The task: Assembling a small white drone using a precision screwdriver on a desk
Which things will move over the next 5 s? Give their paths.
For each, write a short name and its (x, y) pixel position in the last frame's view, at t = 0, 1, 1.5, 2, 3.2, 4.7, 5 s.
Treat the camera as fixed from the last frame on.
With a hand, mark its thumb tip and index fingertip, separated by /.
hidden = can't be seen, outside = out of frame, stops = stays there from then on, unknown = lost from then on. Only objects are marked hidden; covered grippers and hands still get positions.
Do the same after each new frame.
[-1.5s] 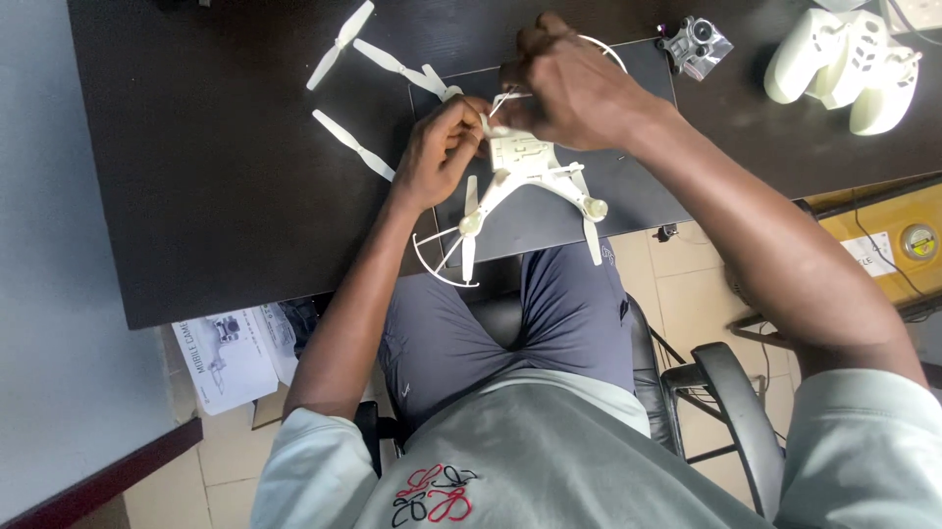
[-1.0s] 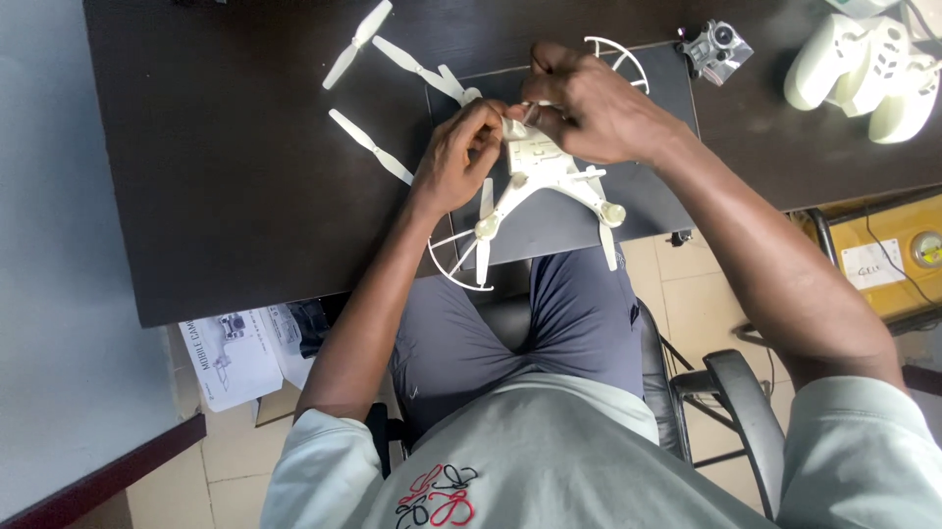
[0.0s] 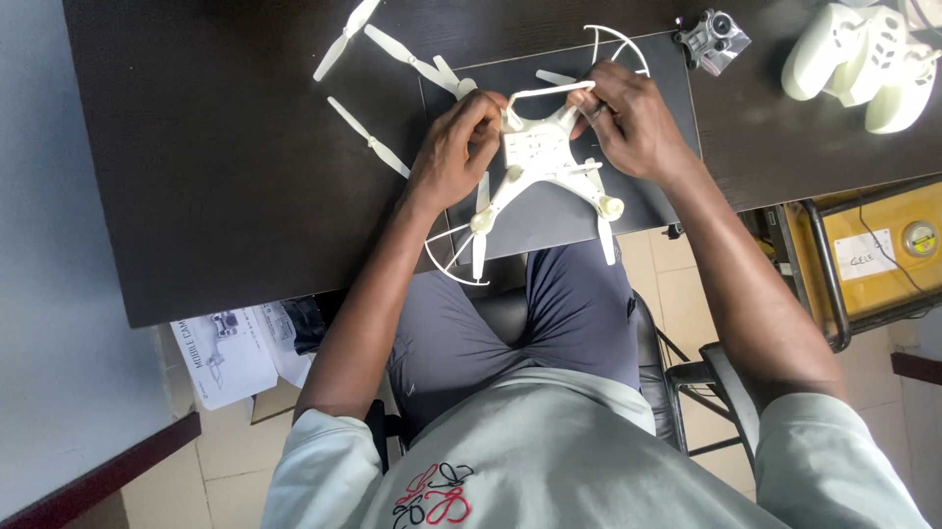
white U-shaped landing skid: (551, 90) (547, 95) (529, 107) (531, 106) (549, 88) (676, 90) (690, 137)
left hand: (491, 126)/(490, 132) (490, 126)/(487, 132) (493, 129)/(506, 115) (494, 126)/(495, 128) (491, 123)/(493, 126) (492, 121)/(490, 134) (497, 111)/(500, 118)
right hand: (577, 94)/(590, 125) (573, 106)/(577, 125) (502, 135)/(560, 127) (549, 120)/(573, 128) (570, 99)/(574, 126) (655, 137)/(626, 149) (672, 178)/(644, 187)

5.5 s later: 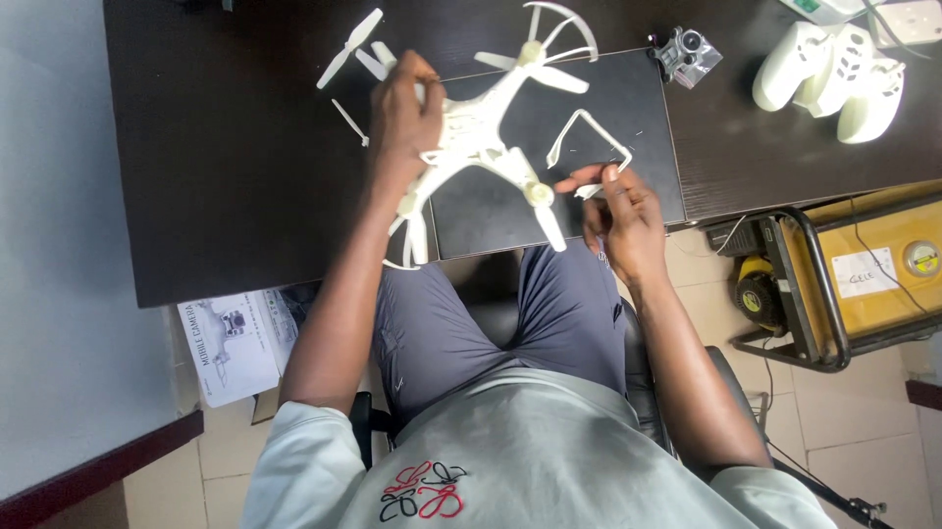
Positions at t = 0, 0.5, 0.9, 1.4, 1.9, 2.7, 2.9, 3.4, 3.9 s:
white quadcopter drone: (465, 129) (422, 122) (412, 88) stops
left hand: (431, 81)/(434, 87) (386, 73)/(391, 81) (366, 69)/(374, 86) (555, 213)/(555, 210) (535, 196)/(536, 205) (517, 205)/(516, 212) (489, 206)/(491, 214) (525, 158)/(528, 160) (527, 162)/(531, 167)
right hand: (607, 167)/(574, 182) (612, 149)/(581, 163) (599, 158)/(592, 161) (592, 163)/(587, 160) (583, 161)/(577, 157) (603, 156)/(595, 153) (600, 156)/(593, 153) (583, 168)/(587, 139) (604, 154)/(587, 148)

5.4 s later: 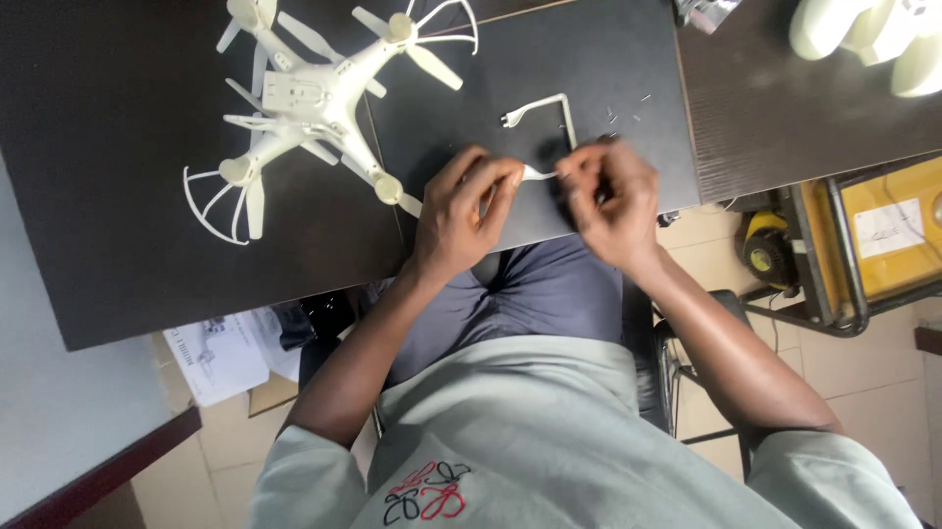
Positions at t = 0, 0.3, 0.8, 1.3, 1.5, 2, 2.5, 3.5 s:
white U-shaped landing skid: (570, 129) (570, 132) (570, 125) (580, 125) (566, 127) (567, 148) (565, 137) (565, 148)
left hand: (514, 172)/(521, 177) (529, 189)/(538, 195) (536, 179)/(524, 139) (522, 171)/(524, 149) (513, 169)/(522, 146) (520, 179)/(531, 163) (520, 170)/(525, 165) (512, 172)/(511, 179)
right hand: (565, 160)/(575, 168) (531, 191)/(529, 178) (565, 165)/(569, 168) (549, 172)/(551, 173) (559, 166)/(558, 167) (533, 172)/(534, 172) stops

